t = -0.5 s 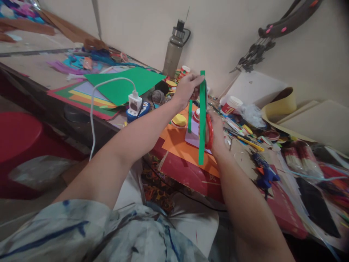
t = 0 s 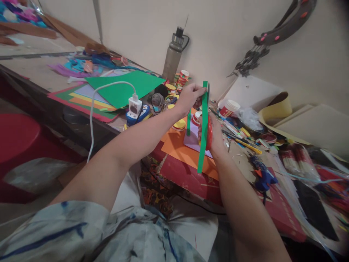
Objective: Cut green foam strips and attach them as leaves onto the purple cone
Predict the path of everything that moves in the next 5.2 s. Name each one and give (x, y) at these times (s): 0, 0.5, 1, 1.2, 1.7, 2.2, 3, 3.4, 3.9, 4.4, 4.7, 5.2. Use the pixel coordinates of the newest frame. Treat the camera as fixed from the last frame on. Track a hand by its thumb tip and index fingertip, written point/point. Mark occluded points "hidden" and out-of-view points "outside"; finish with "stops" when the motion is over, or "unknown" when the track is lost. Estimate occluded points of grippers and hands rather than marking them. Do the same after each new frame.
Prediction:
red and yellow handled scissors: (208, 125) (209, 124) (209, 124) (210, 125) hidden hidden (267, 116) (263, 110) (245, 115) (255, 104) (246, 106) (230, 107)
green foam strip: (205, 125) (205, 125) (205, 126) (206, 129) (205, 130) (214, 103) (258, 112) (251, 105) (237, 104) (229, 102) (229, 81) (220, 84)
left hand: (209, 86)/(200, 92) (209, 86)/(201, 93) (208, 84)/(200, 91) (212, 88)/(204, 94) (213, 89)/(205, 95) (196, 76)/(195, 81) (215, 98)/(204, 98) (207, 86)/(201, 96) (216, 116)/(212, 116) (219, 115)/(214, 112) (233, 82)/(223, 82) (224, 78)/(215, 78)

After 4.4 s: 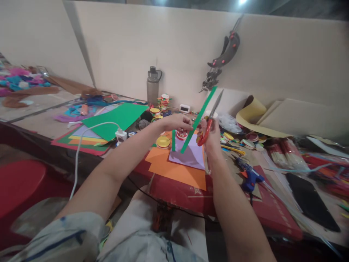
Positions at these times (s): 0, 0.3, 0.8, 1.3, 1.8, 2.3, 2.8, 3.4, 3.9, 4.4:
red and yellow handled scissors: (208, 122) (202, 124) (192, 126) (188, 128) (189, 128) (196, 130) (197, 136) (199, 144) stops
green foam strip: (198, 119) (195, 103) (189, 106) (189, 103) (190, 105) (187, 98) (186, 98) (161, 101) (158, 99) (154, 100)
left hand: (194, 130)/(189, 129) (198, 103)/(190, 104) (191, 101)/(184, 102) (190, 104)/(186, 105) (194, 106)/(187, 107) (189, 105)/(183, 102) (185, 104)/(185, 100) (167, 98)/(168, 99) (167, 99)/(167, 100) (162, 96)/(162, 99)
right hand: (201, 119)/(205, 120) (197, 121)/(198, 125) (189, 128)/(190, 130) (187, 130)/(187, 132) (187, 130)/(188, 130) (192, 130)/(196, 131) unknown

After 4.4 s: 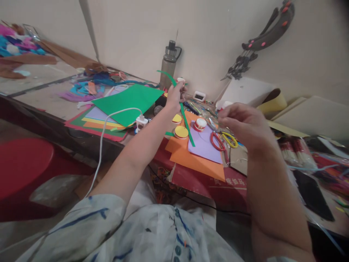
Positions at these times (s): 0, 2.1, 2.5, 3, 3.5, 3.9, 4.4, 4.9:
green foam strip: (174, 83) (175, 87) (175, 87) (176, 87) (176, 88) (175, 88) (183, 73) (181, 75)
green foam strip: (187, 127) (187, 127) (187, 127) (187, 127) (187, 127) (187, 127) (188, 126) (199, 111)
left hand: (184, 80)/(184, 83) (186, 91)/(186, 92) (185, 90)/(185, 91) (187, 91)/(186, 92) (186, 91)/(186, 93) (184, 88)/(183, 91) (184, 90)/(185, 88) (185, 82)/(189, 84)

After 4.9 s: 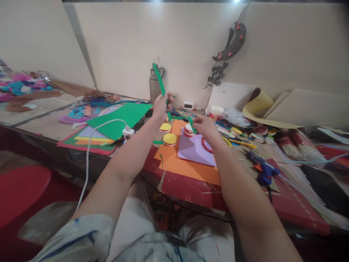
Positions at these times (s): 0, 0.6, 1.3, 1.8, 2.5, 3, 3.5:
green foam strip: (162, 89) (183, 99) (176, 101) (193, 105) (213, 108) (209, 114) (212, 113)
green foam strip: (187, 118) (190, 106) (182, 110) (193, 107) (213, 108) (209, 114) (212, 113)
left hand: (168, 94)/(171, 95) (191, 103)/(192, 105) (185, 100)/(188, 102) (196, 106)/(198, 115) (205, 120)/(206, 126) stops
right hand: (191, 127)/(190, 125) (188, 120)/(189, 118) (186, 123)/(188, 123) (203, 101)/(195, 113) (212, 101)/(209, 103) (216, 99)/(210, 103) (226, 96)/(215, 102)

